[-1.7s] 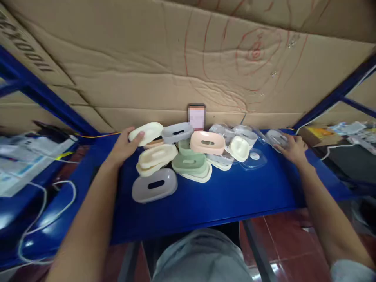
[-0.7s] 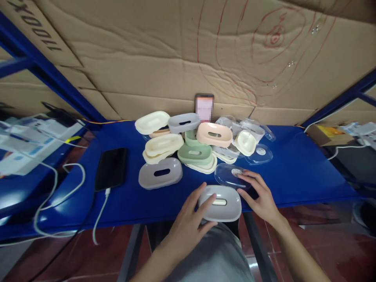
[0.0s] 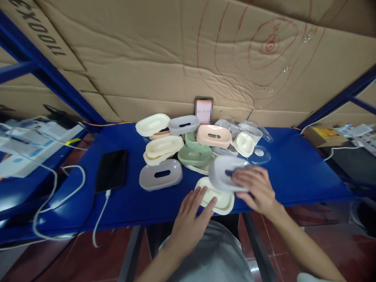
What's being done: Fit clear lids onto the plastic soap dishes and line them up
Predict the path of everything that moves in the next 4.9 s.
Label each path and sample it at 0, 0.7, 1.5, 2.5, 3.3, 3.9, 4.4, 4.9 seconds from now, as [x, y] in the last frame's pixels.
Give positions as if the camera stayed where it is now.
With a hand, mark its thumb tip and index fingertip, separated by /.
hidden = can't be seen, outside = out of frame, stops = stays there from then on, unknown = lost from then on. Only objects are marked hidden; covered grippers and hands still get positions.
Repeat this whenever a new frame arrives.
grey slotted soap dish tray: [228, 173] [237, 142] [228, 134] [227, 120] stops
cream soap dish base: [214, 197] [170, 140] [168, 134] stops
grey slotted soap dish tray: [161, 174] [161, 174] [161, 174] [161, 174] [189, 196] [182, 191] [173, 186] [198, 188]
cream soap dish base: [244, 144] [244, 144] [244, 144] [244, 144] [244, 144] [250, 156] [208, 191] [207, 200]
cream soap dish base: [153, 125] [153, 125] hidden [140, 129] stops
left hand: [207, 210]/[215, 200] [168, 149]/[168, 145] unknown
right hand: [235, 193]/[230, 179] [244, 176]/[243, 159] [224, 147]/[221, 131] [255, 140]/[251, 129] [246, 190]/[241, 178] [254, 175]/[252, 166] [232, 198]/[215, 192] [224, 204]/[219, 194]

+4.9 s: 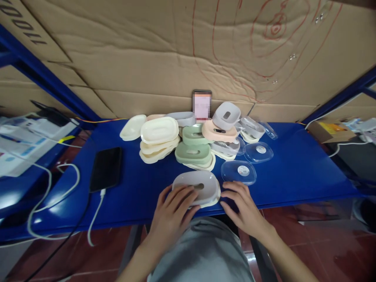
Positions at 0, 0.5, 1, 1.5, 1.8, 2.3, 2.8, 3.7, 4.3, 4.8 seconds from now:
cream soap dish base: [159, 130] [159, 130] [159, 130] [159, 130] [159, 130] [159, 130] [159, 130] [159, 130] [155, 141] [160, 142]
clear plastic lid with sticker: [239, 172] [239, 172] [207, 193] [204, 195] [210, 194] [292, 161] [291, 152] stops
grey slotted soap dish tray: [195, 187] [199, 191] [206, 195] [203, 197] [210, 197] [292, 164] [290, 154] stops
green slotted soap dish tray: [193, 152] [193, 152] [193, 152] [193, 152] [193, 152] [193, 152] [195, 152] [205, 184] stops
cream soap dish base: [201, 166] [201, 166] [201, 166] [201, 166] [201, 166] [201, 166] [203, 167] [206, 199] stops
left hand: [195, 202]/[199, 193] [194, 208]/[200, 196] [195, 213]/[192, 190] [196, 215]/[192, 192] [196, 214]/[194, 191] [189, 198]/[189, 203] [186, 160]/[188, 155] [205, 201]/[208, 194] [160, 166]/[166, 152] [159, 151]/[160, 147]
right hand: [223, 203]/[217, 193] [224, 200]/[218, 183] [223, 208]/[218, 191] [217, 210]/[205, 200] [225, 210]/[216, 199] [292, 173]/[299, 162] [217, 183]/[210, 168] [219, 202]/[213, 189] [220, 202]/[212, 194] [219, 203]/[213, 193]

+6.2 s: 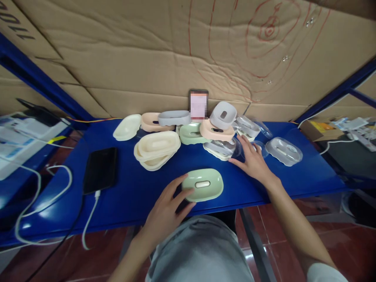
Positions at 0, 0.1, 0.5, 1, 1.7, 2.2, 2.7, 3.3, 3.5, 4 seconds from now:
green slotted soap dish tray: [203, 184] [203, 185] [202, 185] [199, 186] [202, 186] [238, 175] [299, 146] stops
clear plastic lid with sticker: [227, 146] [227, 147] [221, 165] [200, 183] [203, 184] [239, 172] [300, 143] stops
grey soap dish with cream base: [220, 149] [220, 149] [220, 149] [220, 149] [220, 149] [220, 149] [220, 149] [219, 153] [217, 155] [203, 183]
left hand: [191, 201]/[194, 192] [191, 202]/[194, 192] [190, 202]/[192, 184] [190, 202]/[188, 181] [190, 202]/[190, 180] [189, 200]/[189, 178] [189, 199]/[193, 188] [189, 198]/[194, 189] [189, 198]/[194, 189] [191, 201]/[191, 181]
right hand: [230, 159]/[235, 137] [229, 157]/[235, 135] [230, 179]/[228, 160] [211, 201]/[203, 183] [214, 201]/[208, 183] [246, 189]/[252, 171] [298, 151]/[305, 144] [232, 163]/[229, 152] [221, 166]/[220, 154] [217, 200]/[207, 188]

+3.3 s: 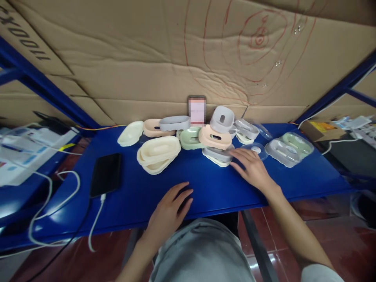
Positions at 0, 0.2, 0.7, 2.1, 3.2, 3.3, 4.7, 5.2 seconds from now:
grey soap dish with cream base: [218, 155] [216, 157] [201, 184] [201, 194] [200, 192] [202, 192] [285, 154] [285, 154]
clear plastic lid with sticker: [254, 151] [254, 151] [254, 151] [203, 191] [201, 189] [203, 189] [286, 151] [286, 151]
pink slotted soap dish tray: [215, 137] [215, 137] [215, 137] [215, 137] [215, 137] [215, 137] [185, 181] [185, 182]
left hand: [189, 199]/[194, 190] [189, 200]/[194, 191] [191, 203]/[191, 183] [192, 211]/[189, 181] [192, 209]/[188, 182] [192, 209]/[189, 182] [176, 200]/[176, 191] [175, 201]/[176, 192]
right hand: [231, 165]/[228, 154] [220, 167]/[219, 156] [216, 201]/[206, 189] [213, 206]/[207, 189] [208, 208]/[199, 191] [211, 206]/[201, 190] [233, 178]/[224, 174] unknown

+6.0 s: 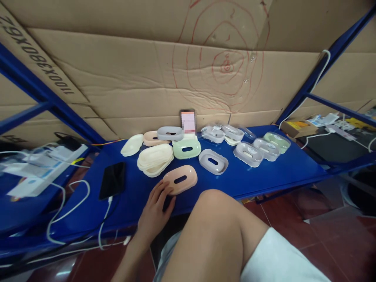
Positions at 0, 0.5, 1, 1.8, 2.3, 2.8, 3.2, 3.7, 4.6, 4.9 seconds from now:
grey slotted soap dish tray: [213, 161] [213, 161] [213, 161] [213, 161] [213, 161] [213, 161] [213, 161] [215, 163] [220, 152] [220, 152]
cream soap dish base: [156, 156] [156, 156] [156, 156] [156, 156] [156, 156] [156, 156] [156, 156] [156, 156] [177, 182] [185, 195]
pink slotted soap dish tray: [180, 179] [178, 180] [179, 180] [179, 180] [178, 180] [178, 180] [178, 180] [179, 183] [209, 166] [188, 181]
left hand: [172, 197]/[173, 189] [172, 197]/[173, 189] [172, 197]/[174, 188] [172, 197]/[173, 189] [171, 197]/[172, 189] [171, 196]/[172, 189] [171, 196]/[173, 189] [174, 198]/[172, 193] [169, 196]/[172, 192] [179, 201]/[177, 184]
right hand: [177, 204]/[163, 182] [166, 203]/[160, 188] [168, 198]/[162, 186] [160, 207]/[158, 194] unknown

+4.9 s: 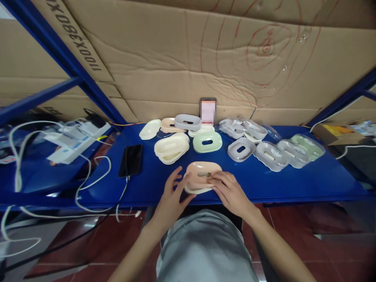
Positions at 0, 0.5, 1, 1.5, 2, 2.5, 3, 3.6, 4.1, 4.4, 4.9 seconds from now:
grey slotted soap dish tray: [241, 149] [241, 149] [239, 151] [236, 155] [232, 156] stops
pink slotted soap dish tray: [203, 175] [200, 178] [199, 179] [199, 178] [199, 179] [200, 178] [201, 178] [201, 181] stops
clear plastic lid with sticker: [254, 128] [254, 128] [254, 128] [254, 128] [254, 128] [251, 135] [245, 144] [203, 179] stops
left hand: [192, 192]/[192, 175] [191, 194]/[197, 186] [191, 193]/[195, 186] [191, 193]/[195, 184] [176, 164]/[177, 153] [191, 191]/[196, 184] [191, 191]/[190, 173] [192, 194]/[190, 173] [192, 197]/[187, 173] [192, 199]/[188, 175] [193, 198]/[189, 175]
right hand: [215, 187]/[208, 180] [212, 191]/[202, 186] [233, 162]/[233, 159] [252, 159]/[252, 157] [253, 157]/[254, 150] unknown

